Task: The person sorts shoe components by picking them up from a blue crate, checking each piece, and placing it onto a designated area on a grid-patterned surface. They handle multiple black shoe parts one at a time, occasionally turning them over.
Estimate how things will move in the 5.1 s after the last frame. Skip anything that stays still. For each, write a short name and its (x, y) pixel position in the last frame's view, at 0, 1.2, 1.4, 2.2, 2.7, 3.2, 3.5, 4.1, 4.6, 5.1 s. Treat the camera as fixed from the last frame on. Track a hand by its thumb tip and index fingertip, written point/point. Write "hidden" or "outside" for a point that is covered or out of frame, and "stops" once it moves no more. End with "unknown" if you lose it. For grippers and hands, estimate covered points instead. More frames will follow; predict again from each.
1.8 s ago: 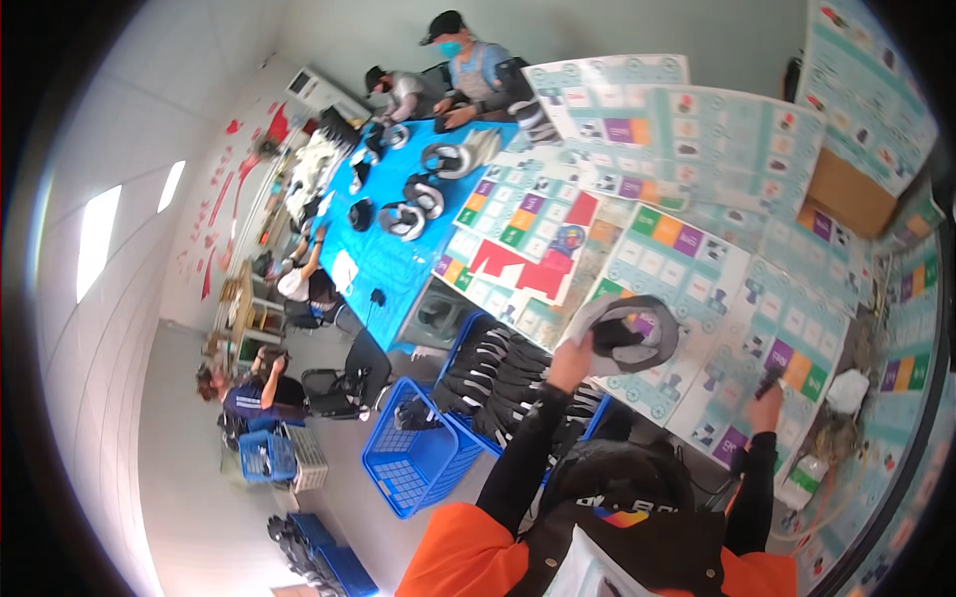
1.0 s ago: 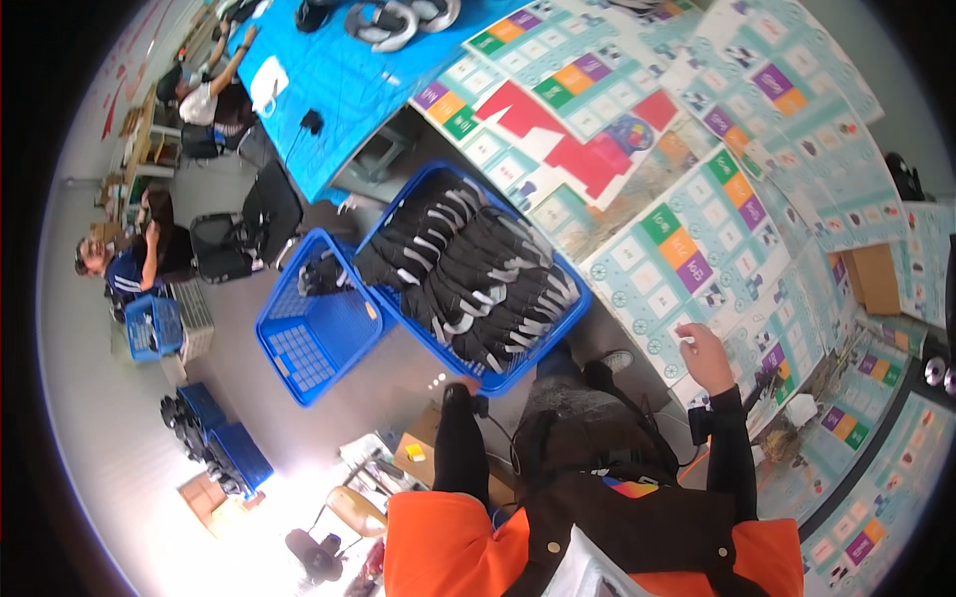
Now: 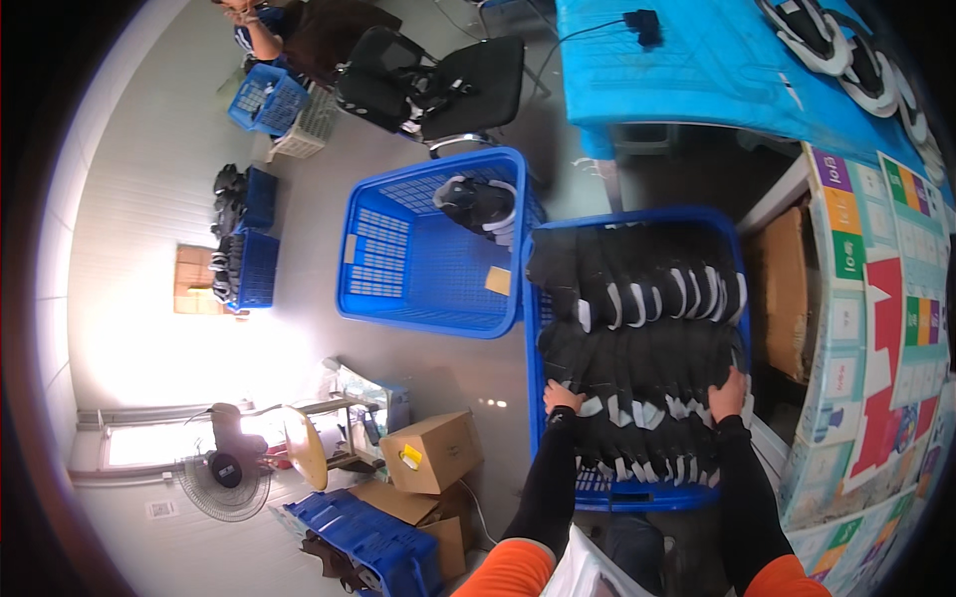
nested stack of black shoe uppers: (639, 370) (630, 393) (633, 406) (905, 457) (898, 438) stops
black shoe upper with grey lining: hidden hidden hidden hidden hidden (822, 465) (822, 465) (822, 465) (822, 465) (814, 432)
left hand: (586, 396)/(551, 381) (558, 413)/(541, 396) (526, 406)/(497, 370) unknown
right hand: (720, 387)/(734, 369) (702, 449)/(710, 424) (699, 503)/(715, 477) (791, 539)/(799, 503) (816, 486)/(820, 457) outside/(791, 562) unknown

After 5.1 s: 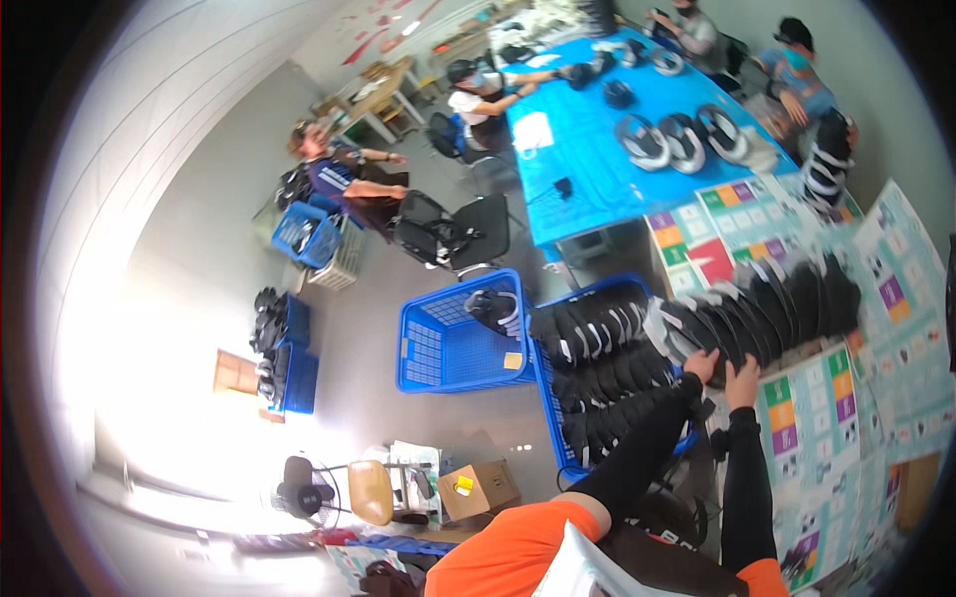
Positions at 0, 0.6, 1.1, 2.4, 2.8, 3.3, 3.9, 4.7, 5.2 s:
black shoe upper with grey lining: (680, 334) (579, 363) (527, 397) (668, 434) (696, 449) (717, 486) (773, 502) (812, 495) (813, 501)
left hand: (715, 348)/(708, 359) (594, 376)/(599, 380) (537, 403)/(548, 402) (672, 439)/(678, 410) (671, 441)/(682, 428) (709, 435)/(710, 444) (729, 461)/(745, 419) (810, 472)/(813, 466) (813, 488)/(813, 476)
right hand: (730, 362)/(749, 352) (705, 358)/(745, 304) (678, 420)/(650, 438) (703, 442)/(715, 420) (713, 459)/(723, 436) (745, 463)/(743, 463) (802, 490)/(813, 474) (772, 555)/(792, 560) (779, 564)/(787, 571)

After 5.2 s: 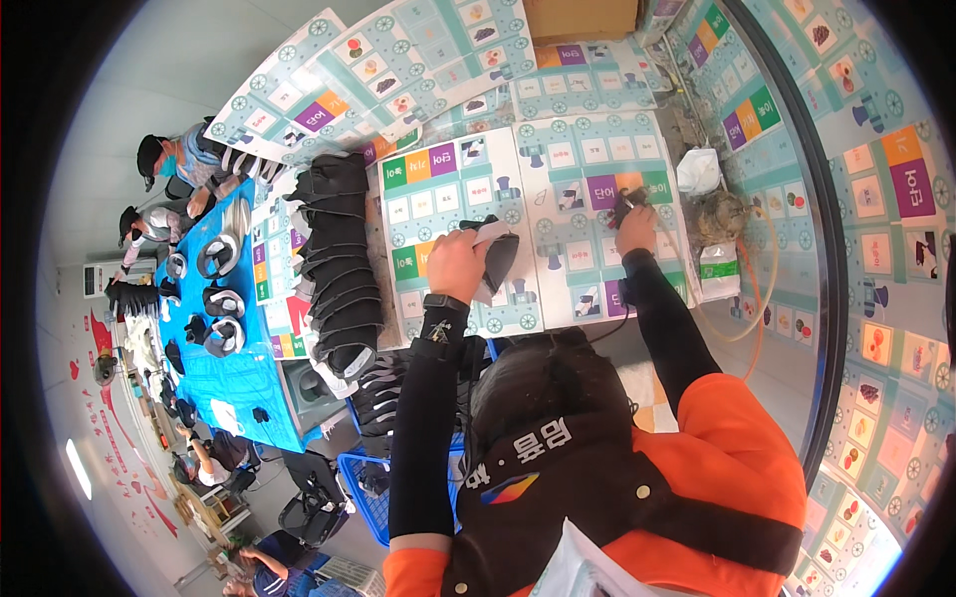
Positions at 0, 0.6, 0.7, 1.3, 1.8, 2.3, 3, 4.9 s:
black shoe upper with grey lining: (490, 257) (497, 251) (498, 251) (492, 258) (490, 258) (496, 255) (498, 250) (400, 342)
spray gun with hose: (624, 207) (537, 275) (538, 271) (530, 268) (525, 284) (531, 277) (536, 276) (594, 239)
left hand: (487, 242)/(472, 244) (498, 231)/(482, 230) (498, 230)/(482, 229) (487, 242)/(474, 242) (485, 248)/(471, 242) (491, 236)/(477, 234) (497, 232)/(482, 226) (387, 346)/(370, 340)
right hand: (628, 223)/(640, 210) (546, 293)/(545, 291) (546, 288)/(548, 281) (538, 282)/(538, 278) (540, 294)/(537, 289) (546, 288)/(546, 285) (549, 289)/(550, 286) (410, 314)/(398, 297)

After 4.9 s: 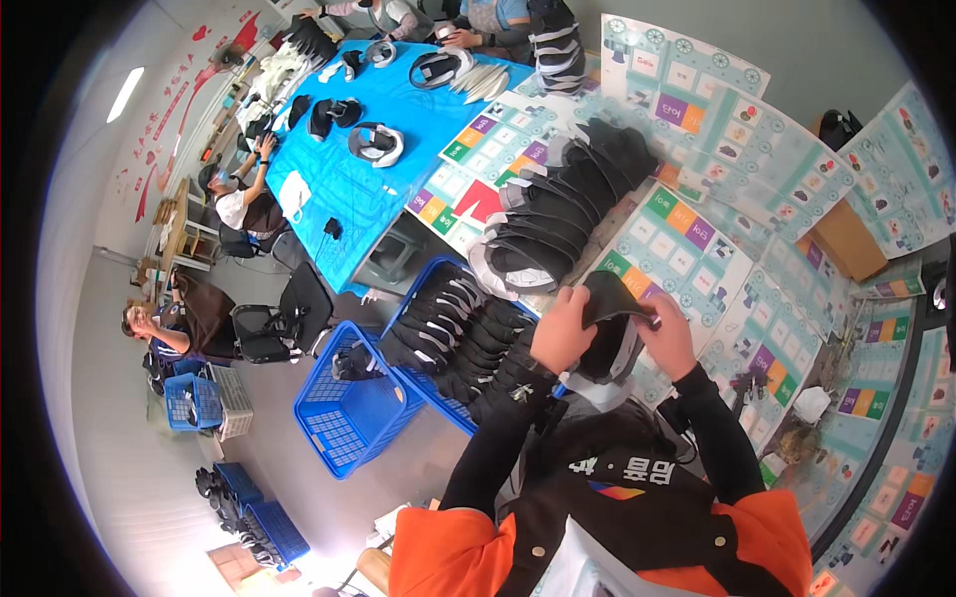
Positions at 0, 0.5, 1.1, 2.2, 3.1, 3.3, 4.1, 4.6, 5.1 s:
black shoe upper with grey lining: (606, 334) (607, 341) (613, 351) (651, 310) (650, 322) (650, 322) (597, 324) (594, 323) (591, 352)
left hand: (592, 325)/(585, 307) (602, 340)/(604, 332) (605, 311)/(599, 316) (604, 326)/(578, 269) (611, 310)/(606, 294) (609, 311)/(604, 296) (551, 306)/(547, 297) (569, 318)/(564, 310) (565, 330)/(564, 316)
right hand: (636, 324)/(642, 305) (648, 328)/(650, 315) (658, 317)/(657, 318) (709, 296)/(708, 276) (703, 310)/(704, 302) (702, 310)/(703, 302) (676, 376)/(720, 284) (571, 417)/(532, 401) (715, 322)/(715, 311)

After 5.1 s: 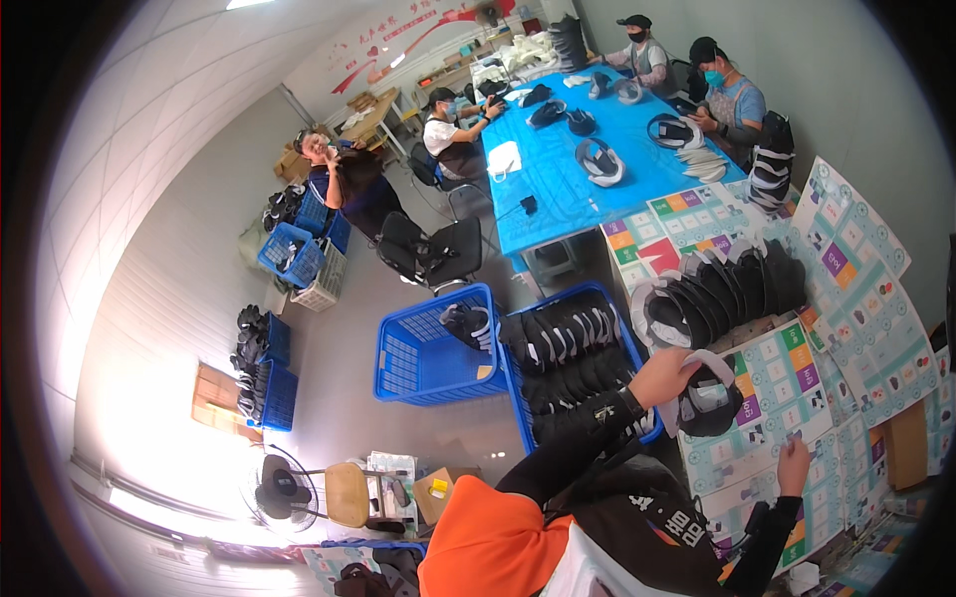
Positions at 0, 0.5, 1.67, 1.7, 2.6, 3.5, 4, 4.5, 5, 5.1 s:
black shoe upper with grey lining: (704, 396) (717, 408) (730, 420) (730, 420) (728, 424) (724, 426) (725, 433) (739, 437) (767, 433) (768, 430)
spray gun with hose: hidden (775, 529) (766, 525) (766, 525) (768, 525) (765, 523) (762, 527) (762, 534) (759, 522) (753, 507)
left hand: (697, 366)/(700, 358) (714, 379)/(716, 371) (729, 389)/(725, 382) (729, 390)/(725, 382) (728, 395)/(724, 387) (727, 395)/(728, 385) (722, 405)/(720, 396) (741, 410)/(738, 401) (767, 425)/(770, 415) (764, 422)/(764, 415)
right hand: (786, 447)/(790, 439) (754, 515)/(773, 515) (760, 525)/(771, 537) (759, 525)/(770, 536) (759, 526)/(769, 537) (757, 525)/(771, 534) (751, 530)/(768, 535) (756, 535)/(770, 538) (753, 533)/(762, 518) (750, 519)/(758, 506)

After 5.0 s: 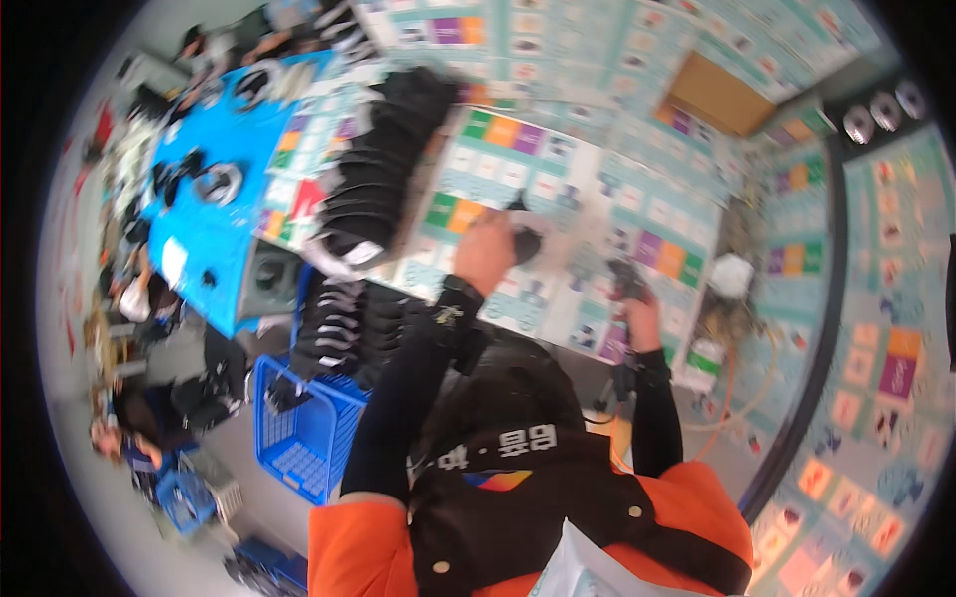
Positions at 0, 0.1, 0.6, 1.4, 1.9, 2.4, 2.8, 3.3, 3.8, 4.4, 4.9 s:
black shoe upper with grey lining: (520, 236) (518, 233) (541, 241) (536, 241) (536, 239) (541, 240) (553, 236) (573, 225) (413, 288) (337, 322) (334, 330)
spray gun with hose: (626, 281) (605, 280) (562, 284) (552, 277) (543, 284) (557, 277) (569, 278) (578, 290) hidden hidden hidden
left hand: (511, 232)/(505, 220) (504, 233)/(498, 226) (531, 230)/(529, 223) (529, 228)/(524, 220) (522, 232)/(518, 222) (535, 223)/(528, 219) (551, 225)/(545, 222) (571, 236)/(556, 235) (376, 275)/(374, 278) (322, 333)/(328, 323) (300, 338)/(307, 337)
right hand: (625, 306)/(619, 285) (603, 306)/(598, 286) (560, 303)/(560, 299) (554, 292)/(555, 290) (550, 295)/(549, 293) (557, 297)/(558, 291) (570, 297)/(570, 293) (575, 305)/(575, 298) (477, 278)/(439, 218) (298, 440)/(233, 435) (325, 375)/(272, 367)

